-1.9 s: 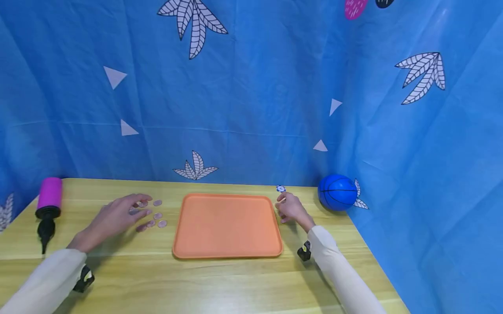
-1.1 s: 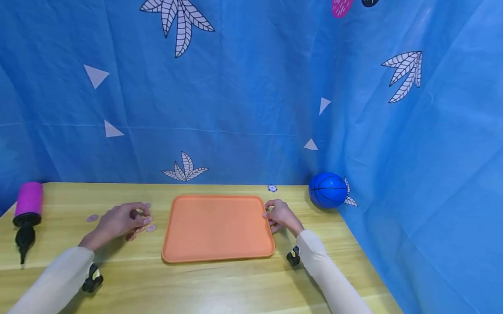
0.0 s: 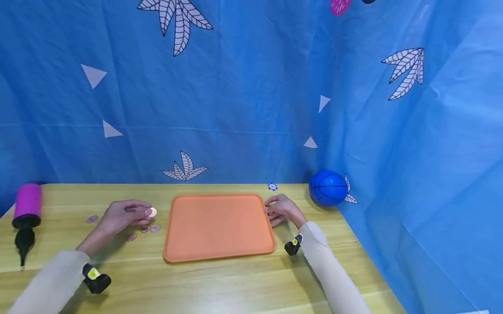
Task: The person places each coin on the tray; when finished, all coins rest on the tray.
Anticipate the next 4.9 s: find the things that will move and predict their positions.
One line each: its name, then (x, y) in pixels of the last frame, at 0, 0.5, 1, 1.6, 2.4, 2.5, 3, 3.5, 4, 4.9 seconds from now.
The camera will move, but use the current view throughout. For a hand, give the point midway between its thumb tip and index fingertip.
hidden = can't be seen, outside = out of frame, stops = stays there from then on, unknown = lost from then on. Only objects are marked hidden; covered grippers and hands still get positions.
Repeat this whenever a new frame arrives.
small silver coin: (152, 212) (168, 206) (186, 203) (211, 205) (216, 207) stops
left hand: (154, 208) (171, 202) (188, 200) (212, 202) (219, 204) (219, 205) (217, 205) (195, 187) (167, 205) (162, 224)

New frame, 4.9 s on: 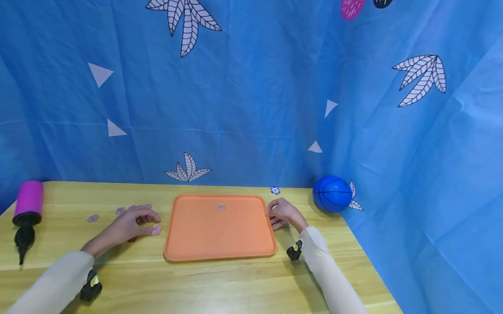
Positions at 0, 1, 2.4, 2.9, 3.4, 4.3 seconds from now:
small silver coin: (156, 229) (168, 212) (223, 216) stops
left hand: (164, 225) (174, 207) (223, 214) (228, 209) (227, 203) (168, 193)

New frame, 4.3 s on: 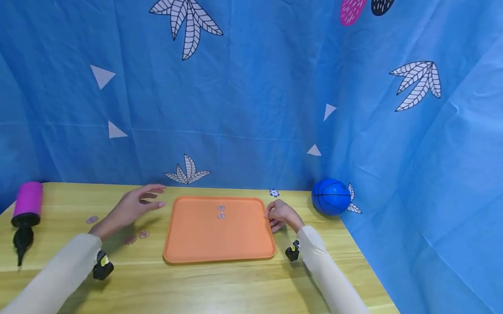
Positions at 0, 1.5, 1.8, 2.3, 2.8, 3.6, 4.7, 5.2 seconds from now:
small silver coin: hidden (146, 207) (151, 204) (168, 203) (191, 206) (221, 225) stops
left hand: (168, 195) (152, 207) (156, 200) (171, 197) (194, 204) (223, 221) (222, 223) (218, 214)

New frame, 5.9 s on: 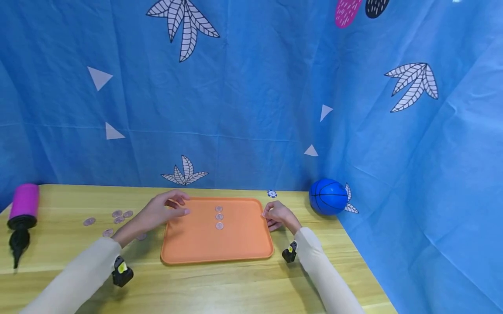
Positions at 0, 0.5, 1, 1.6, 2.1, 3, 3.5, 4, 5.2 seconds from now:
small silver coin: (141, 236) (141, 236) (141, 236) (143, 232) (145, 230) (167, 220) (193, 226) (215, 233) (218, 236)
left hand: (192, 203) (159, 212) (147, 228) (149, 230) (151, 230) (174, 217) (195, 224) (219, 231) (220, 234)

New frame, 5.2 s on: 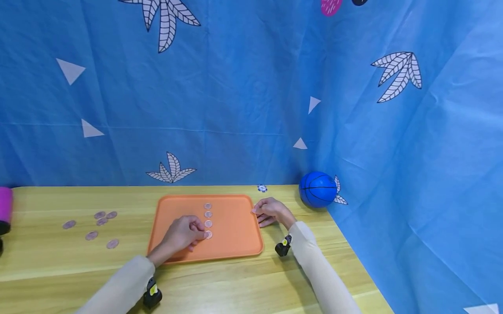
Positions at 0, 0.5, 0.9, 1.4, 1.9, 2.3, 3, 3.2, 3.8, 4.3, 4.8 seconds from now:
small silver coin: (112, 243) (112, 243) (112, 243) (112, 243) (112, 243) (112, 243) (112, 243) (112, 243) (117, 238) (161, 222) (186, 221)
left hand: (209, 232) (214, 226) (209, 222) (175, 211) (141, 210) (118, 220) (118, 244) (119, 243) (126, 235) (163, 218) (189, 219)

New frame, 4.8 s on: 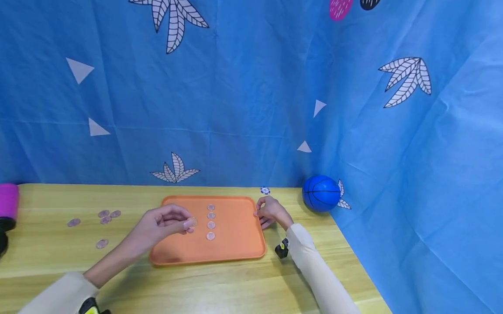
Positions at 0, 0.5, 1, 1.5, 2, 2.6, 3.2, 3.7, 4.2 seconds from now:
small silver coin: (190, 222) (201, 232) (207, 244) (207, 250) stops
left hand: (193, 220) (206, 228) (211, 239) (212, 247) (210, 245) (216, 232) (200, 224) (167, 213) (127, 201)

